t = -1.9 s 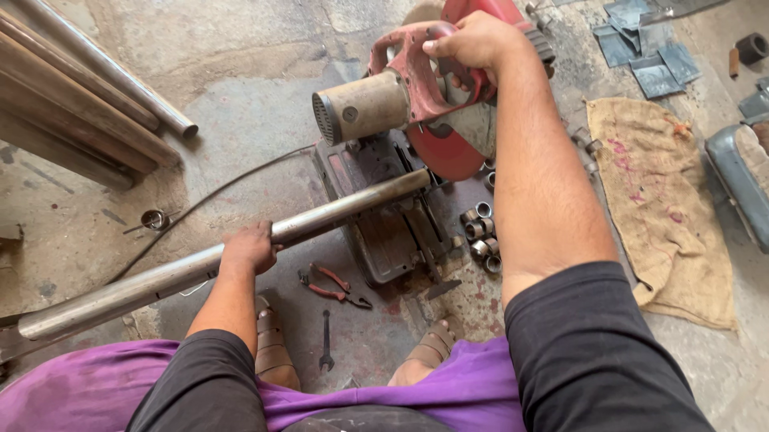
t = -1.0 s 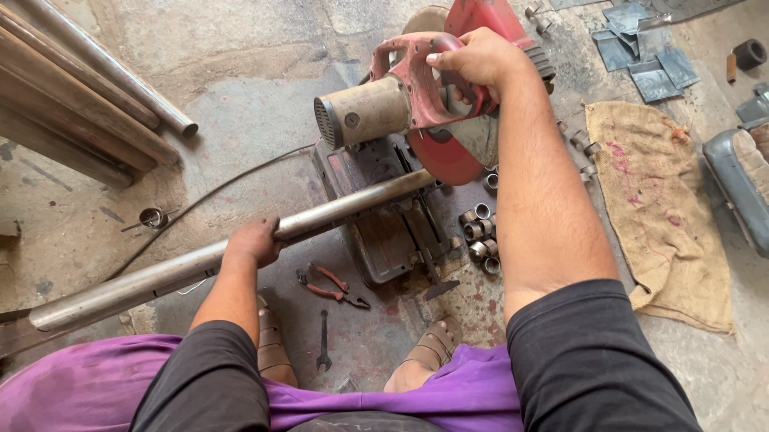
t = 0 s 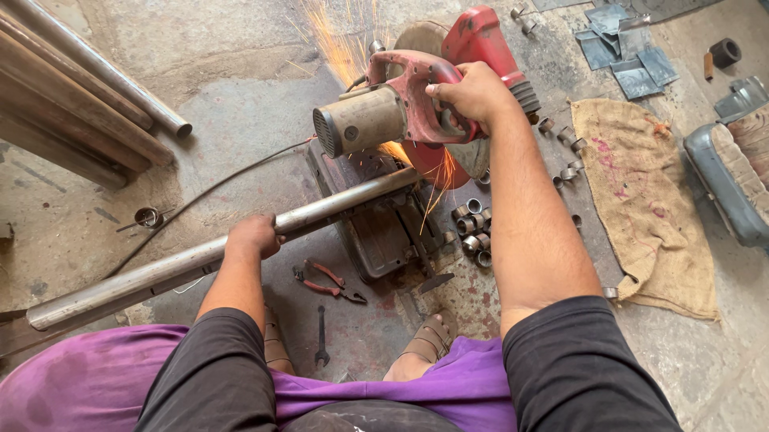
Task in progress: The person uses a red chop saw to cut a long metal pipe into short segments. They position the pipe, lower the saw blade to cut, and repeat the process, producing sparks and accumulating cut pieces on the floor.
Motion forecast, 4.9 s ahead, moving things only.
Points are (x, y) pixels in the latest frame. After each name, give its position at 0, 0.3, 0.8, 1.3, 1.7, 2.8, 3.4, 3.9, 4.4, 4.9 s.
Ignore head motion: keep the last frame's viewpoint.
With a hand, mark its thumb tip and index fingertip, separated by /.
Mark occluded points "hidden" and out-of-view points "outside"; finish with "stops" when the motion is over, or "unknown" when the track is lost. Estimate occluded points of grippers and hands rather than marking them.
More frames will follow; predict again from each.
red chop saw: (418, 108) (419, 109) (420, 110) (421, 111) (419, 114) (419, 124) (420, 129) (420, 134) stops
right hand: (430, 93)/(435, 94) (431, 91)/(437, 94) (432, 92)/(438, 95) (431, 96)/(440, 100) (431, 99)/(439, 103) (432, 120)/(441, 119) (434, 132)/(443, 128) (436, 141)/(442, 133) (437, 147)/(442, 137) (437, 150)/(443, 140)

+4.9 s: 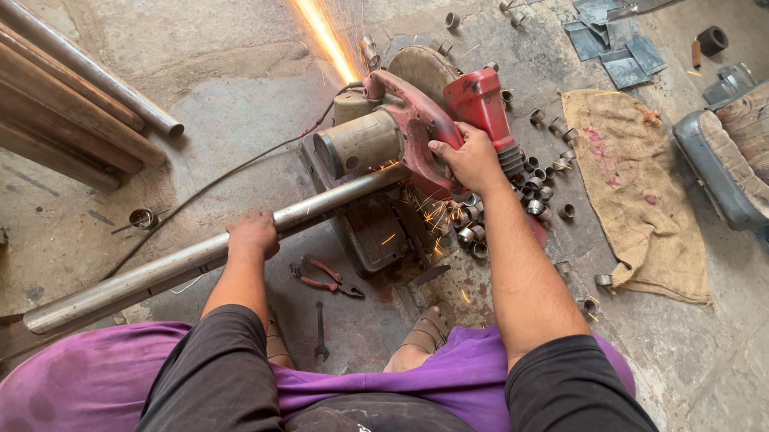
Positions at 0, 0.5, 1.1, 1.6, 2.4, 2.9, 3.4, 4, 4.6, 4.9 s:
long steel pipe: (232, 242) (228, 242) (238, 227) (245, 221) (237, 215) (254, 213) (224, 218) (233, 218) (216, 224) (219, 217)
red chop saw: (415, 132) (416, 138) (417, 82) (412, 76) (415, 72) (409, 63) (407, 62) (405, 61) stops
left hand: (279, 237)/(266, 218) (279, 236)/(267, 217) (265, 234)/(257, 210) (268, 229)/(262, 204) (262, 221)/(258, 194) (269, 224)/(272, 203) (254, 221)/(250, 198) (267, 222)/(265, 196) (253, 220)/(246, 197) (264, 213)/(260, 187)
right hand: (431, 145)/(437, 134) (432, 154)/(439, 139) (424, 41)/(431, 50) (416, 32)/(425, 38) (417, 28)/(422, 32) (408, 5)/(417, 11) (404, 3)/(414, 8) (408, 5)/(422, 11) (402, 6)/(413, 11) (403, 7)/(414, 12)

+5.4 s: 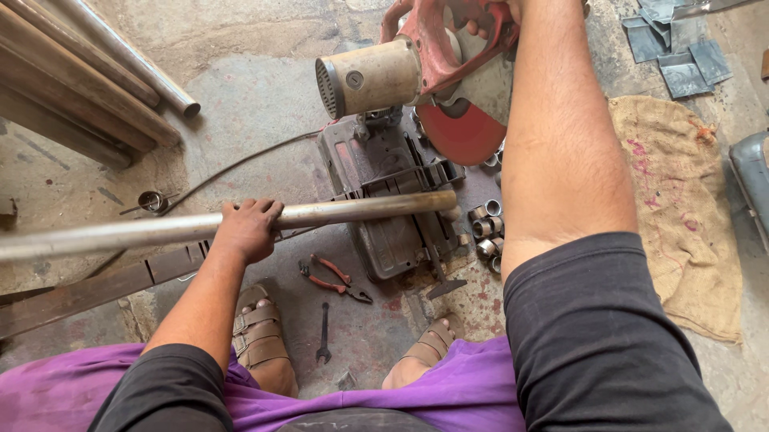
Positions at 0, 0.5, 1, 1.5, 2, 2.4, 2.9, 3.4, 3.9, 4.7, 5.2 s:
long steel pipe: (228, 223) (251, 232) stops
red chop saw: (435, 62) (433, 63) (435, 67) (435, 78) (436, 84) (434, 98) (435, 105) (434, 108) (435, 109) stops
left hand: (272, 234)/(279, 206) (279, 237)/(280, 210) (288, 233)/(282, 215) stops
right hand: (444, 6)/(456, 12) (448, 10)/(460, 16) (445, 8)/(457, 15) (446, 38)/(452, 35) (449, 46)/(456, 48) (452, 76)/(457, 74) (450, 88)/(455, 85) (452, 89)/(459, 88) (452, 93)/(459, 91) (454, 100)/(462, 98) (454, 107)/(462, 104)

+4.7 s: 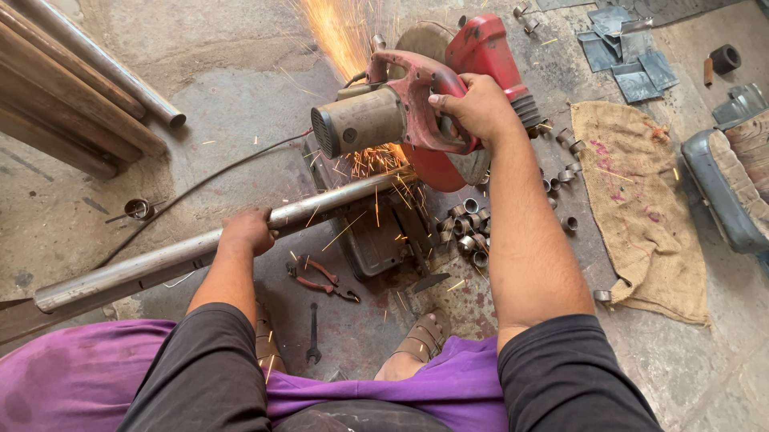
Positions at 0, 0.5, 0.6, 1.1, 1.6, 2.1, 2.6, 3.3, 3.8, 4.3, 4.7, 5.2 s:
long steel pipe: (239, 232) (238, 232) (238, 232) (237, 233) (236, 233) (236, 234) (236, 235) (234, 234) (236, 235) (234, 228) (241, 224) (253, 212)
red chop saw: (417, 113) (417, 115) (417, 117) (417, 121) (418, 125) (418, 130) (418, 133) (418, 135) (420, 135) (421, 110) (421, 76) (417, 71)
left hand: (276, 234)/(268, 218) (277, 235)/(268, 217) (277, 235)/(268, 217) (275, 235)/(268, 217) (276, 235)/(268, 214) (276, 236)/(269, 214) (278, 236)/(270, 217) (276, 236)/(270, 216) (278, 237)/(272, 215) (278, 233)/(273, 212) (273, 231)/(269, 206) (288, 216)/(287, 195)
right hand: (432, 101)/(440, 99) (433, 108)/(441, 105) (434, 110)/(441, 106) (434, 121)/(441, 115) (434, 130)/(442, 120) (436, 137)/(442, 127) (437, 144)/(443, 133) (436, 149)/(443, 137) (439, 150)/(446, 137) (445, 105)/(454, 98) (431, 26)/(441, 32) (426, 20)/(437, 28)

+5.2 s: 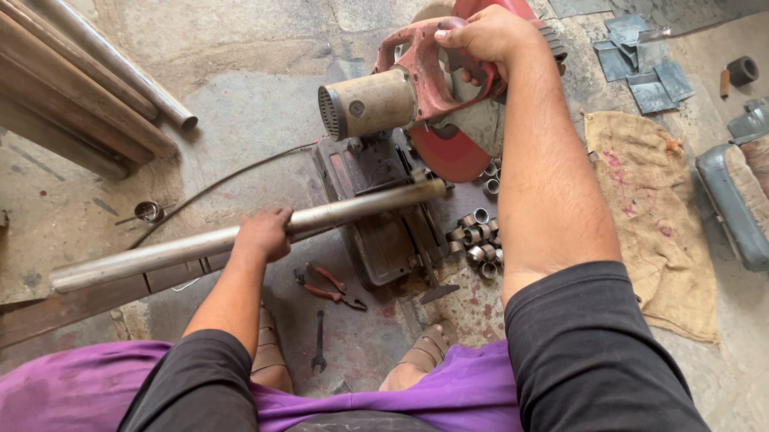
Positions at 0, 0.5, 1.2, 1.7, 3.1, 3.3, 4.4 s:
long steel pipe: (252, 233) (246, 238) (248, 235) (236, 232) (266, 237) stops
short cut pipe segment: (419, 175) (401, 141) (405, 139) (407, 138) hidden hidden hidden
left hand: (289, 238)/(289, 216) (279, 243)/(279, 217) (280, 239)/(276, 212) (274, 228)/(271, 194) (291, 245)/(288, 217) (281, 249)/(279, 218) (286, 242)/(277, 225)
right hand: (441, 40)/(452, 48) (442, 43)/(453, 48) (442, 40)/(447, 45) (440, 42)/(443, 42) (442, 39)/(449, 43) (440, 41)/(446, 45) (441, 81)/(450, 80)

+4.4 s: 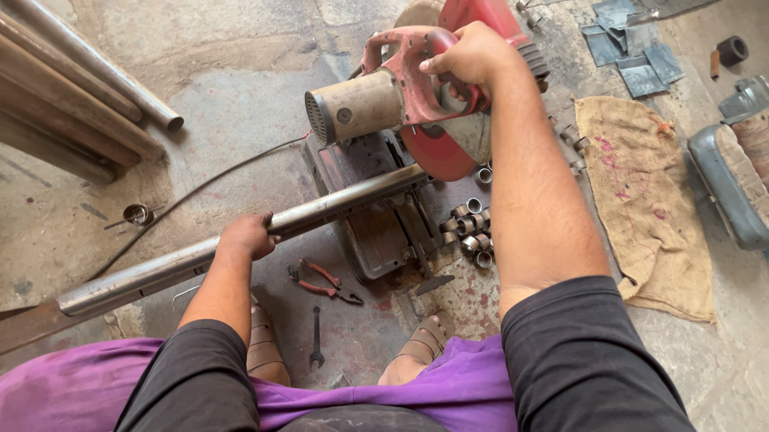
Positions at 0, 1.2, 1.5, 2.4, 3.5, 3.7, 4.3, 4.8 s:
red chop saw: (416, 97) (417, 112) (418, 113) (418, 116) (418, 122) (418, 125) (417, 131) (417, 136)
right hand: (426, 70)/(435, 68) (428, 95)/(435, 93) (428, 97)/(436, 93) (428, 100)/(435, 94) (432, 115)/(442, 110) (431, 119)/(442, 113) (429, 130)/(440, 121) (431, 139)/(442, 130)

